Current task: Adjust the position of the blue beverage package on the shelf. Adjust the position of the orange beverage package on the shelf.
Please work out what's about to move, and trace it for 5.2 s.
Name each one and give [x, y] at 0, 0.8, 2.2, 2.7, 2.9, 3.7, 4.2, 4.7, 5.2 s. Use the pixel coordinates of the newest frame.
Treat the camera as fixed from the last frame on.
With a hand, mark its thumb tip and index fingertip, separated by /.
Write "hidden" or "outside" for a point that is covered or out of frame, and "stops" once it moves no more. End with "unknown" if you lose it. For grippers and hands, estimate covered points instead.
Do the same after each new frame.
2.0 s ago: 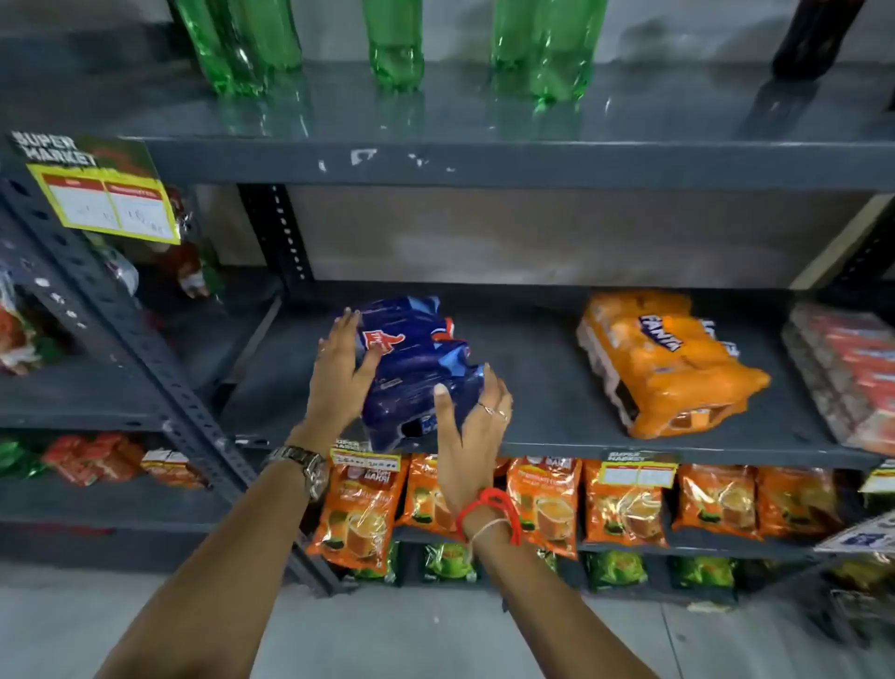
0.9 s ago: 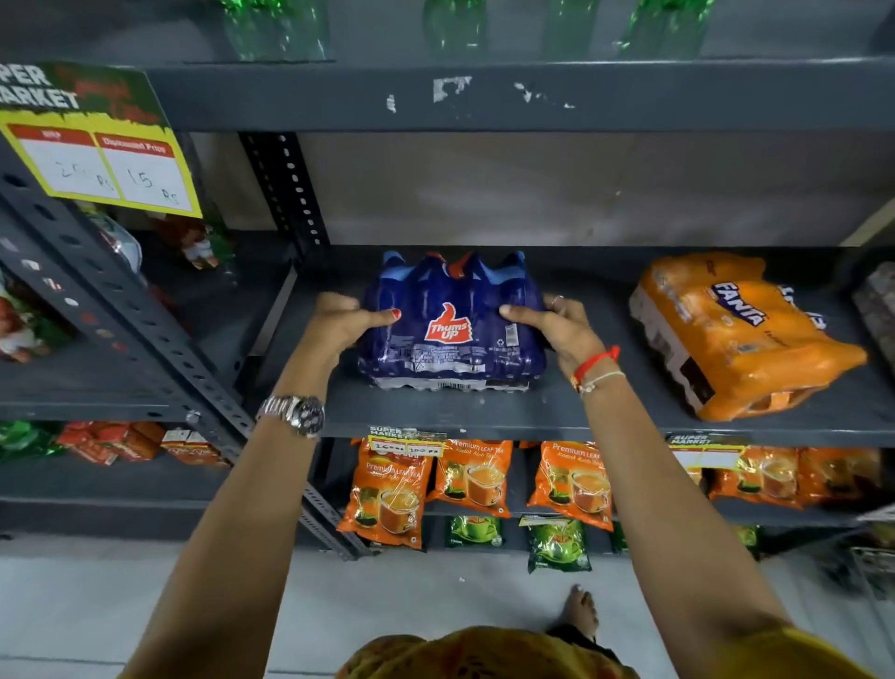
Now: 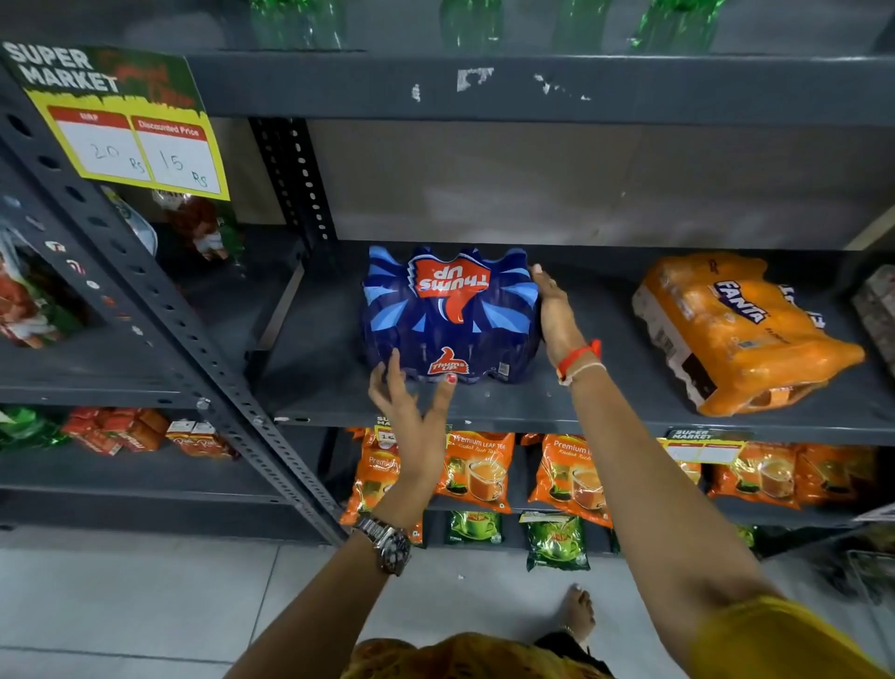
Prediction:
blue Thums Up bottle pack: [452, 314] [430, 299] [418, 305] stops
orange Fanta bottle pack: [738, 332] [738, 332] hidden [712, 326] [711, 324] [699, 321] [710, 317] [687, 308] [685, 307]
left hand: [454, 380]/[402, 349] [349, 319]/[353, 308] [508, 325]/[477, 290] [662, 282]/[634, 279] [690, 286]/[674, 301] [674, 371]/[632, 340] [747, 353]/[687, 325] [611, 302]/[628, 298] [694, 358]/[679, 339]
right hand: [536, 267]/[510, 274] [400, 401]/[404, 344] unknown

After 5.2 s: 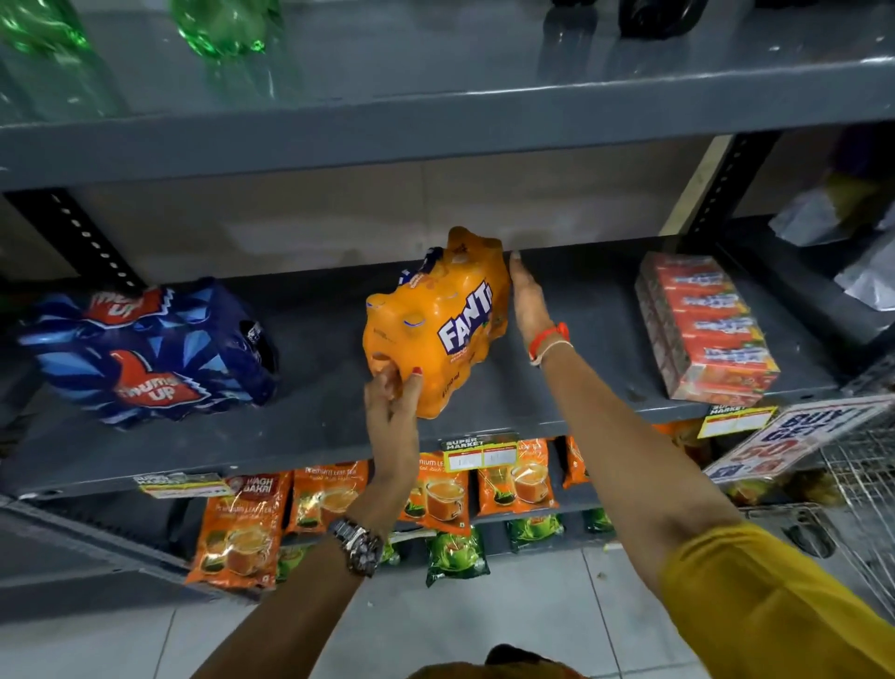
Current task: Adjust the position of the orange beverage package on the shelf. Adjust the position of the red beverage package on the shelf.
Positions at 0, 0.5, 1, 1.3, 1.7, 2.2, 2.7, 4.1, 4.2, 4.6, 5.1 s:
red Maaza carton pack: [706, 329] [706, 329] [706, 329] [706, 329] [687, 322] [667, 315] [649, 316] [684, 329] [692, 324] [684, 315] [668, 315]
left hand: [417, 374]/[404, 356] [402, 362]/[384, 343] [360, 351]/[363, 348] [356, 356]/[341, 337] unknown
right hand: [508, 252]/[513, 261] [513, 256]/[523, 262] [509, 301]/[512, 303] [547, 316]/[564, 304] unknown

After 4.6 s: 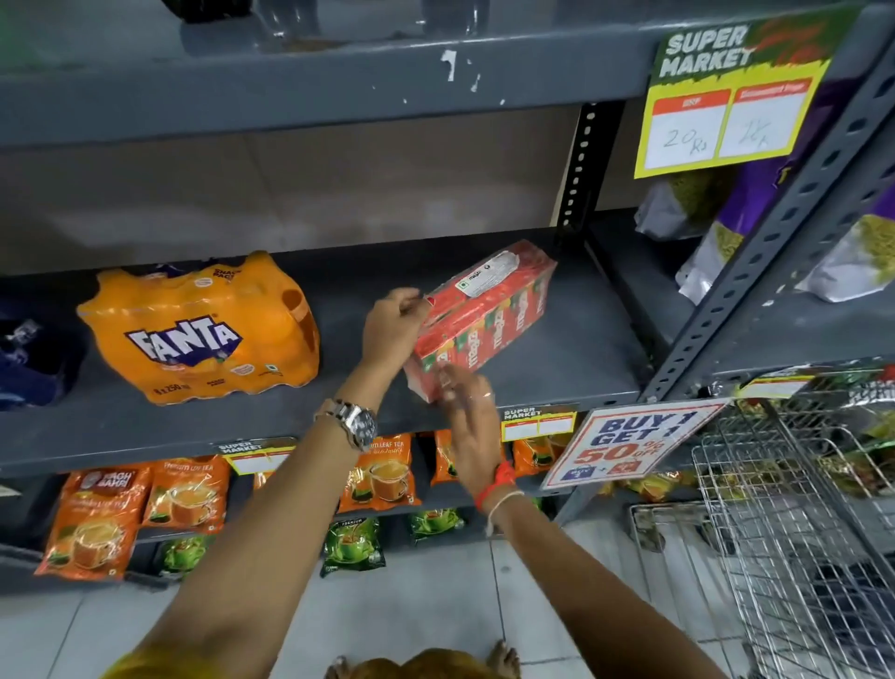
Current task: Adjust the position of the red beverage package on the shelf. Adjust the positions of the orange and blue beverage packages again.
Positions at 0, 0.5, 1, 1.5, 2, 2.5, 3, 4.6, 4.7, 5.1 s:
blue Thums Up bottle pack: [31, 357] [31, 357] [31, 357] [31, 357] [31, 357] [31, 357] [31, 357] [31, 357] [31, 357] [50, 337]
orange Fanta bottle pack: [203, 330] [203, 330] [203, 330] [203, 330] [203, 330] [203, 330] [208, 330] [208, 359] stops
red Maaza carton pack: [480, 316] [477, 314] [511, 333] [525, 347] [526, 346] [550, 347] [550, 347] [550, 347] [550, 347] hidden
left hand: [428, 303]/[419, 294] [428, 348]/[422, 349] [427, 349]/[440, 356] [433, 360]/[444, 365] [432, 362]/[444, 373] [333, 392]/[329, 372] [93, 339]/[121, 345] outside outside outside
right hand: [442, 386]/[437, 364] [519, 265]/[538, 259] [568, 309]/[593, 303] [586, 331]/[615, 327] [591, 327]/[616, 325] [531, 417]/[543, 407] [251, 319]/[286, 307] unknown

